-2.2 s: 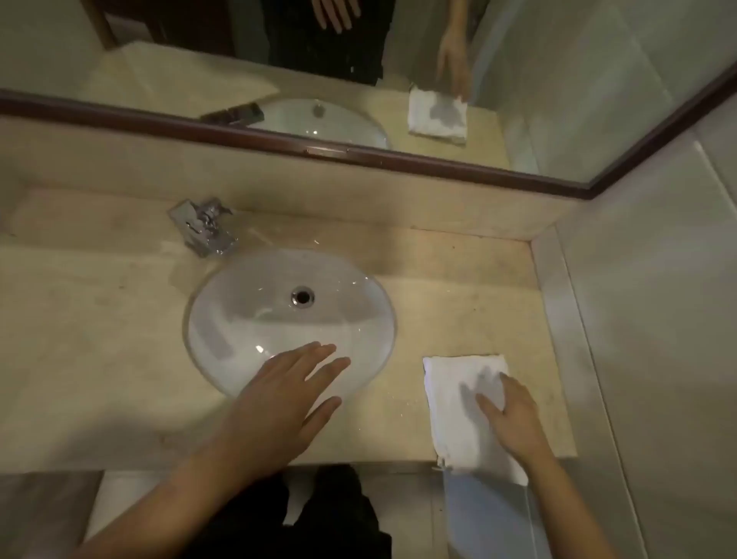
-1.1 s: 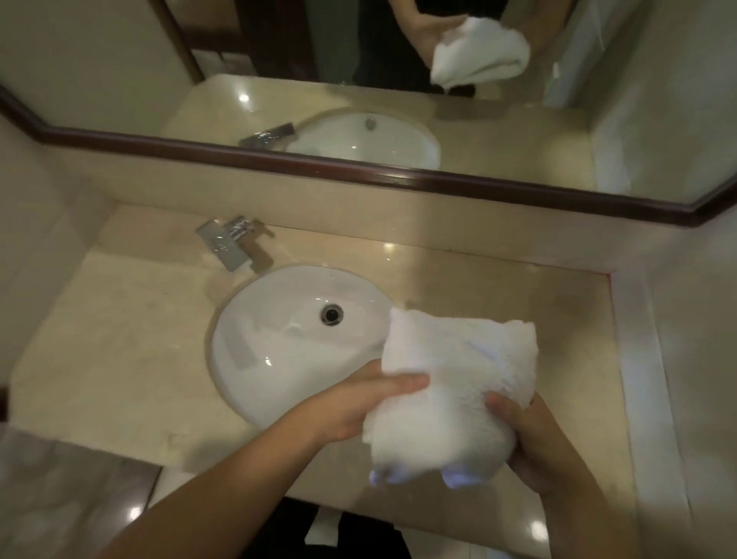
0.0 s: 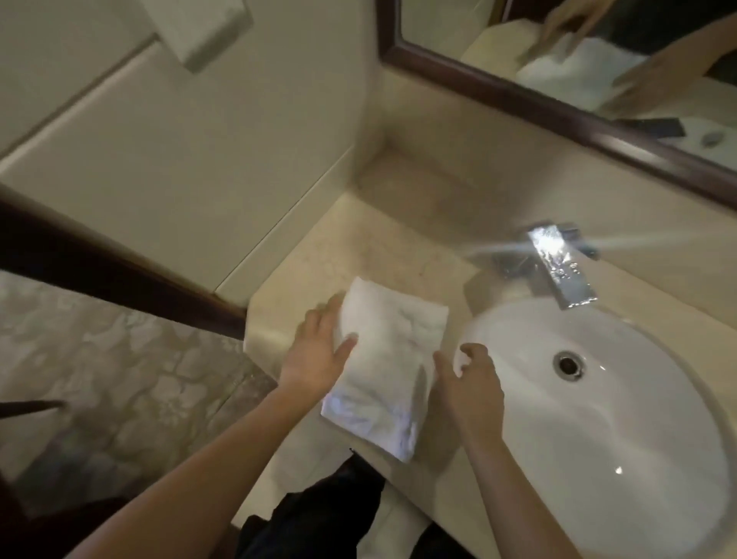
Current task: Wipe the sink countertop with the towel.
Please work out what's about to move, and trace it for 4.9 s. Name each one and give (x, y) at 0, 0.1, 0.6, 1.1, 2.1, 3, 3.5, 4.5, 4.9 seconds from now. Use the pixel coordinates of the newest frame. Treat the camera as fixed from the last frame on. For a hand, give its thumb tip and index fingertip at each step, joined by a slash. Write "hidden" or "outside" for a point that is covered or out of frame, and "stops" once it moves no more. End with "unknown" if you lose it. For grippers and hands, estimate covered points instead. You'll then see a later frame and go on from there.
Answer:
white towel with blue emblem: (386, 367) (383, 363) (382, 346) (411, 221) (324, 294) (399, 411) (442, 296) (515, 540) (542, 558)
left hand: (354, 336)/(335, 298) (361, 336)/(351, 301) (377, 337)/(380, 300) (407, 209)/(417, 185) (318, 285)/(326, 258) (394, 410)/(410, 376) (443, 285)/(457, 260) (509, 552)/(514, 505) outside/(541, 519)
right hand: (438, 353)/(458, 348) (429, 354)/(452, 342) (413, 340)/(429, 308) (430, 212)/(452, 189) (336, 291)/(351, 262) (420, 411)/(442, 391) (460, 296)/(488, 276) outside/(567, 542) outside

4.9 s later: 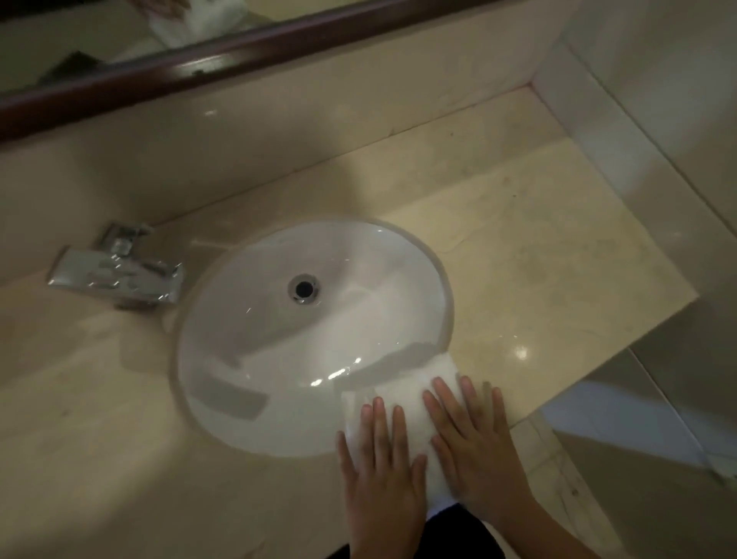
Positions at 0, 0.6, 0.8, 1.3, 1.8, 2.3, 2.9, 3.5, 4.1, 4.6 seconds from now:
white towel with blue emblem: (409, 440) (528, 339) (569, 301) (594, 233) (528, 147) (422, 196) (522, 152) (431, 199) (427, 201) (372, 213)
left hand: (414, 454)/(387, 415) (538, 343)/(518, 309) (573, 297)/(554, 260) (586, 230)/(563, 202) (520, 131)/(501, 106) (409, 186)/(379, 166) (511, 140)/(495, 114) (414, 211)/(376, 192) (413, 231)/(408, 222) (378, 240)/(372, 233)
right hand: (439, 434)/(431, 392) (562, 331)/(556, 303) (594, 277)/(587, 251) (600, 219)/(591, 196) (526, 133)/(527, 118) (419, 183)/(411, 158) (527, 136)/(523, 119) (439, 184)/(432, 162) (421, 180)/(412, 164) (352, 187)/(341, 164)

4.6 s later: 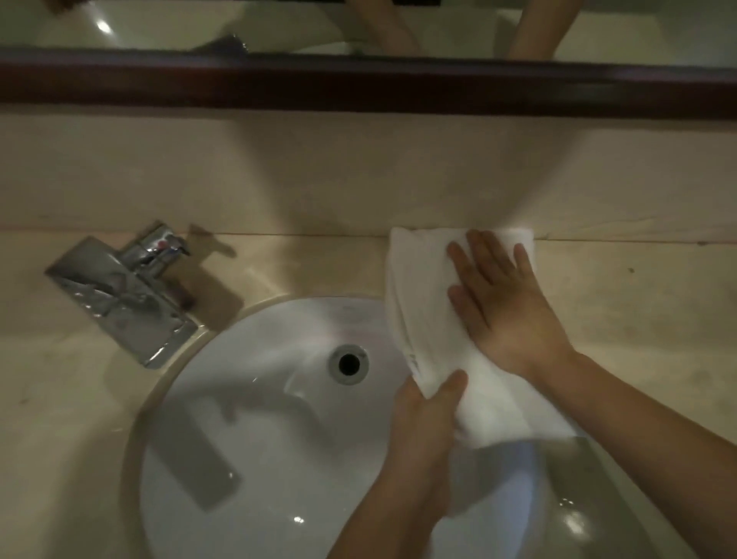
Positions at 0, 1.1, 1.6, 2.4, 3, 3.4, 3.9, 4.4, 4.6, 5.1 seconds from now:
white towel with blue emblem: (472, 334) (604, 389) outside outside outside outside outside outside outside outside
left hand: (463, 378)/(459, 360) (595, 431)/(593, 407) outside outside outside outside outside outside outside outside
right hand: (461, 289)/(460, 250) (611, 339)/(616, 292) outside outside (0, 524)/(37, 444) outside outside/(97, 540) outside outside outside

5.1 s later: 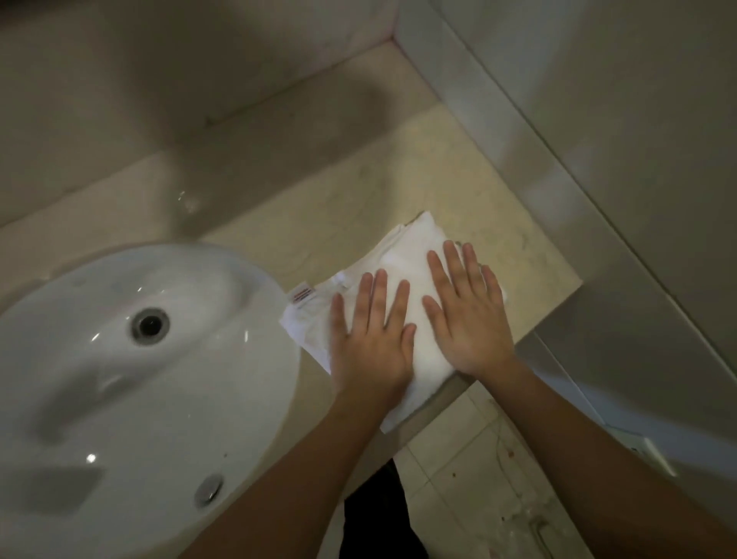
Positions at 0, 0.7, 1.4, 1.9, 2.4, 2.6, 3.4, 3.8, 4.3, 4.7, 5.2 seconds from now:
white towel with blue emblem: (394, 317) (381, 154) (335, 144) (196, 212) (176, 221) (171, 223) (27, 300) (83, 267) (28, 268) (34, 238) (32, 333)
left hand: (405, 323)/(396, 283) (388, 152)/(380, 119) (327, 145)/(321, 114) (174, 220)/(172, 186) (128, 243)/(164, 265) (161, 246)/(164, 253) outside (23, 298)/(19, 282) outside outside outside/(8, 323)
right hand: (431, 297)/(439, 254) (410, 129)/(410, 100) (352, 123)/(353, 90) (204, 195)/(210, 161) (192, 195)/(179, 157) (186, 194)/(173, 159) (31, 265)/(24, 229) (94, 230)/(110, 197) (68, 372)/outside (25, 216)/(18, 227) (33, 179)/outside

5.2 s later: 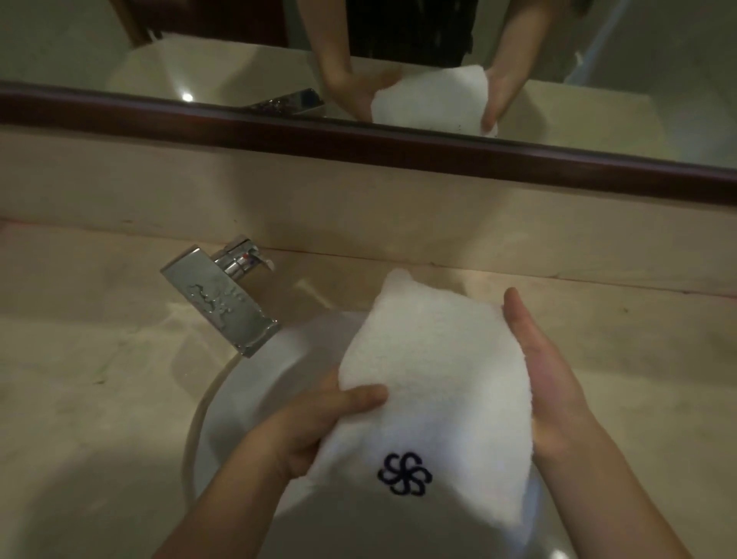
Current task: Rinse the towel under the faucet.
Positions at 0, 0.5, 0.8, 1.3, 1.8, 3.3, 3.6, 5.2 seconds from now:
white towel with blue emblem: (432, 398) (365, 414) (342, 396) (289, 385) (280, 383) (331, 402) (320, 402) (307, 408)
left hand: (395, 406)/(404, 367) (270, 398)/(272, 386) (196, 273)/(195, 266) (266, 275)/(274, 268) (282, 267)/(281, 257) (306, 346)/(311, 368) (292, 338)/(296, 343) unknown
right hand: (509, 291)/(439, 303) (422, 359)/(381, 357) (390, 351)/(349, 348) (329, 336)/(295, 338) (323, 337)/(288, 341) (365, 348)/(339, 355) (355, 339)/(350, 347) (321, 359)/(329, 408)

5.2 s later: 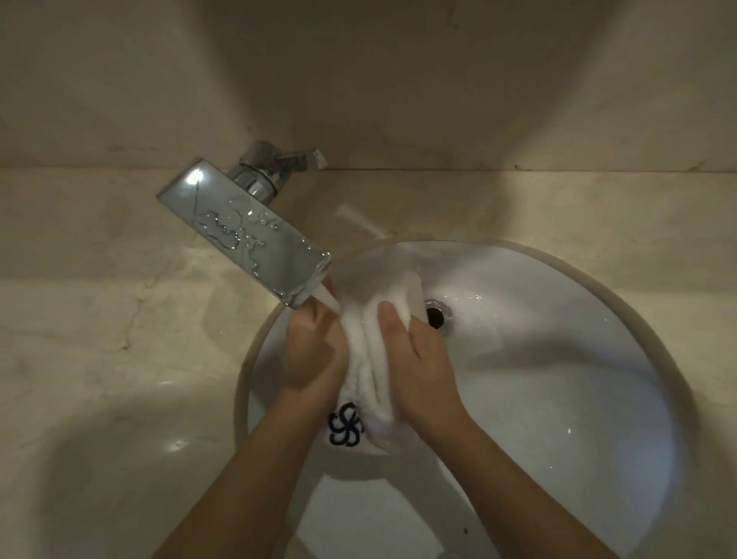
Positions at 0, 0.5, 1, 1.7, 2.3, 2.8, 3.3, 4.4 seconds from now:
white towel with blue emblem: (371, 363) (363, 375) (369, 376) (371, 367) (356, 377) (365, 384) (364, 386) (372, 359)
right hand: (382, 304)/(397, 361) (368, 278)/(354, 321) (390, 295)/(377, 347) (397, 293)/(386, 311) (365, 274)/(370, 326) (373, 285)/(377, 335) (375, 284)/(376, 329) (387, 349)/(396, 306)

